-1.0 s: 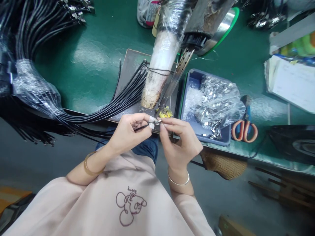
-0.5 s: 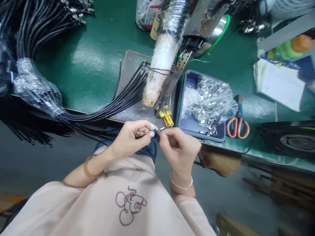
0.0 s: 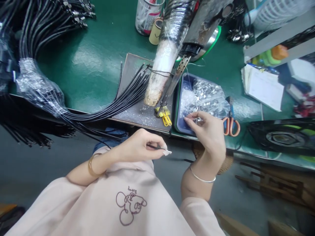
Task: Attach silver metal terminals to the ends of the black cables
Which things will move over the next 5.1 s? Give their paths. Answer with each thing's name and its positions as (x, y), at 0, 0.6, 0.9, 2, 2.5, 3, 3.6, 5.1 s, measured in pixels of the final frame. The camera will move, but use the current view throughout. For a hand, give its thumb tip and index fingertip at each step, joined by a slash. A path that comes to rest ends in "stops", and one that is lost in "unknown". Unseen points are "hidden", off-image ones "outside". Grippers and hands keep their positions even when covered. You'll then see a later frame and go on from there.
black cable: (153, 147) (143, 130) stops
silver metal terminal: (169, 152) (157, 124) (158, 124) (157, 125) (157, 126) (157, 126) (157, 126) (160, 128)
left hand: (165, 150)/(163, 155) (151, 129)/(149, 129) (152, 129)/(150, 130) (151, 130)/(149, 132) (151, 130)/(150, 131) (152, 130)/(150, 132) (152, 130)/(150, 132) (155, 132)/(152, 135)
right hand: (184, 117)/(187, 120) (162, 125)/(162, 125) (162, 127)/(160, 126) (161, 128)/(160, 126) (160, 128)/(159, 127) (160, 127)/(159, 126) (160, 128)/(159, 127) (159, 130)/(159, 133)

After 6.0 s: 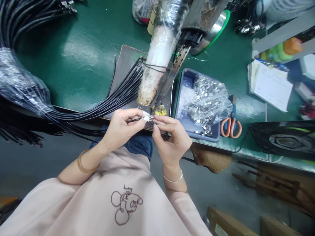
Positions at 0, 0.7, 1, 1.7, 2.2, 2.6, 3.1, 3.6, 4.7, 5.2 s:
black cable: (134, 120) (136, 121) (136, 129) (128, 99) hidden hidden hidden hidden hidden hidden
black cable: hidden hidden hidden hidden (109, 123) (133, 125) (136, 130) (136, 128) (133, 131) (133, 127)
silver metal terminal: (152, 118) (152, 119) (152, 128) hidden hidden hidden hidden hidden hidden hidden
silver metal terminal: hidden hidden hidden hidden (201, 122) (183, 139) (157, 128) (153, 124) (151, 128) (152, 124)
left hand: (147, 120)/(149, 123) (148, 121)/(150, 125) (145, 132)/(147, 137) (123, 104)/(126, 107) (129, 131)/(129, 125) (149, 130)/(147, 128) (154, 131)/(153, 134) (149, 128)/(150, 133) (148, 133)/(142, 138) (149, 127)/(149, 128)
right hand: (154, 125)/(154, 129) (155, 128)/(156, 133) (156, 130)/(156, 134) (196, 120)/(198, 125) (200, 121)/(202, 125) (184, 130)/(190, 137) (162, 127)/(161, 129) (156, 127)/(153, 128) (152, 130)/(150, 132) (157, 131)/(156, 131)

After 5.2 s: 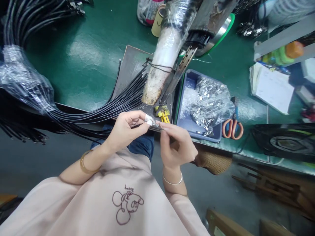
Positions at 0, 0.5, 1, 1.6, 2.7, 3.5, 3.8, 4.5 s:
black cable: (137, 125) (139, 121) (140, 118) (140, 119) (140, 119) (139, 125) (136, 127) (136, 121)
silver metal terminal: (156, 123) (155, 119) (157, 116) (156, 117) (157, 116) (155, 123) (156, 120) (154, 118)
left hand: (153, 125)/(153, 127) (153, 121)/(153, 124) (152, 118)/(154, 120) (154, 119)/(154, 123) (153, 119)/(154, 122) (152, 125)/(149, 130) (151, 124)/(149, 128) (149, 120)/(152, 123)
right hand: (161, 130)/(160, 130) (156, 124)/(156, 130) (158, 120)/(157, 125) (157, 122)/(157, 127) (156, 121)/(156, 123) (155, 123)/(155, 128) (164, 126)/(163, 127) (156, 124)/(154, 128)

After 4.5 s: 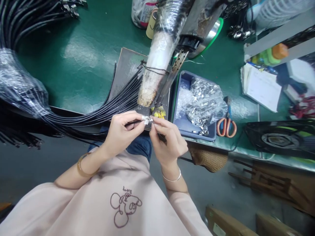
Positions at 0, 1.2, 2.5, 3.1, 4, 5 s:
black cable: (133, 123) (141, 133) (138, 131) (137, 130) (135, 122) (135, 124)
silver metal terminal: (150, 119) (158, 131) (153, 125) (153, 126) (153, 120) (151, 123)
left hand: (145, 122)/(148, 125) (149, 133)/(156, 131) (144, 128)/(145, 137) (145, 130)/(145, 137) (150, 122)/(151, 125) (147, 125)/(146, 129)
right hand: (152, 125)/(150, 129) (160, 137)/(164, 136) (157, 124)/(152, 132) (156, 127)/(156, 130) (155, 126)/(155, 130) (153, 129)/(153, 133)

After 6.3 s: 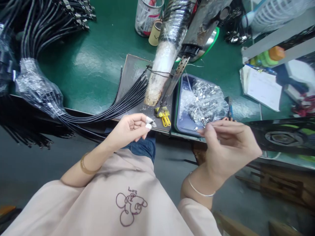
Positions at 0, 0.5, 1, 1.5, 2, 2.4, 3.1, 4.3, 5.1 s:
black cable: (139, 125) (143, 128) (146, 126) (144, 130) (142, 130) (138, 126) (142, 119) (144, 117) (142, 119)
silver metal terminal: (196, 129) (161, 124) (162, 122) (160, 127) (157, 126) (157, 124) (158, 118) (159, 114) (158, 117)
left hand: (155, 131)/(150, 128) (157, 127)/(156, 128) (156, 125)/(155, 128) (156, 128)/(157, 134) (153, 127)/(153, 133) (156, 126)/(153, 127) (155, 120)/(155, 125) (156, 117)/(156, 122) (156, 121)/(156, 124)
right hand: (200, 123)/(208, 132) (163, 126)/(163, 128) (169, 126)/(168, 128) (160, 126)/(159, 127) (161, 127)/(160, 130) (163, 129)/(163, 129) (159, 125)/(160, 127) (159, 121)/(160, 123) (159, 122)/(159, 125)

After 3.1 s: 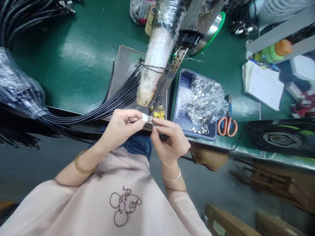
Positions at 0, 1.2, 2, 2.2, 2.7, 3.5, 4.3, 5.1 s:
black cable: (133, 120) (135, 118) (133, 121) (133, 121) (134, 119) (134, 119) (134, 122) (132, 132)
silver metal terminal: (150, 119) (151, 115) (150, 118) (150, 117) (150, 116) (150, 117) (151, 118) (152, 128)
left hand: (147, 121)/(148, 126) (149, 118)/(149, 123) (148, 123)/(148, 126) (147, 122)/(148, 125) (146, 120)/(147, 124) (147, 121)/(148, 125) (147, 121)/(148, 125) (147, 131)/(139, 140)

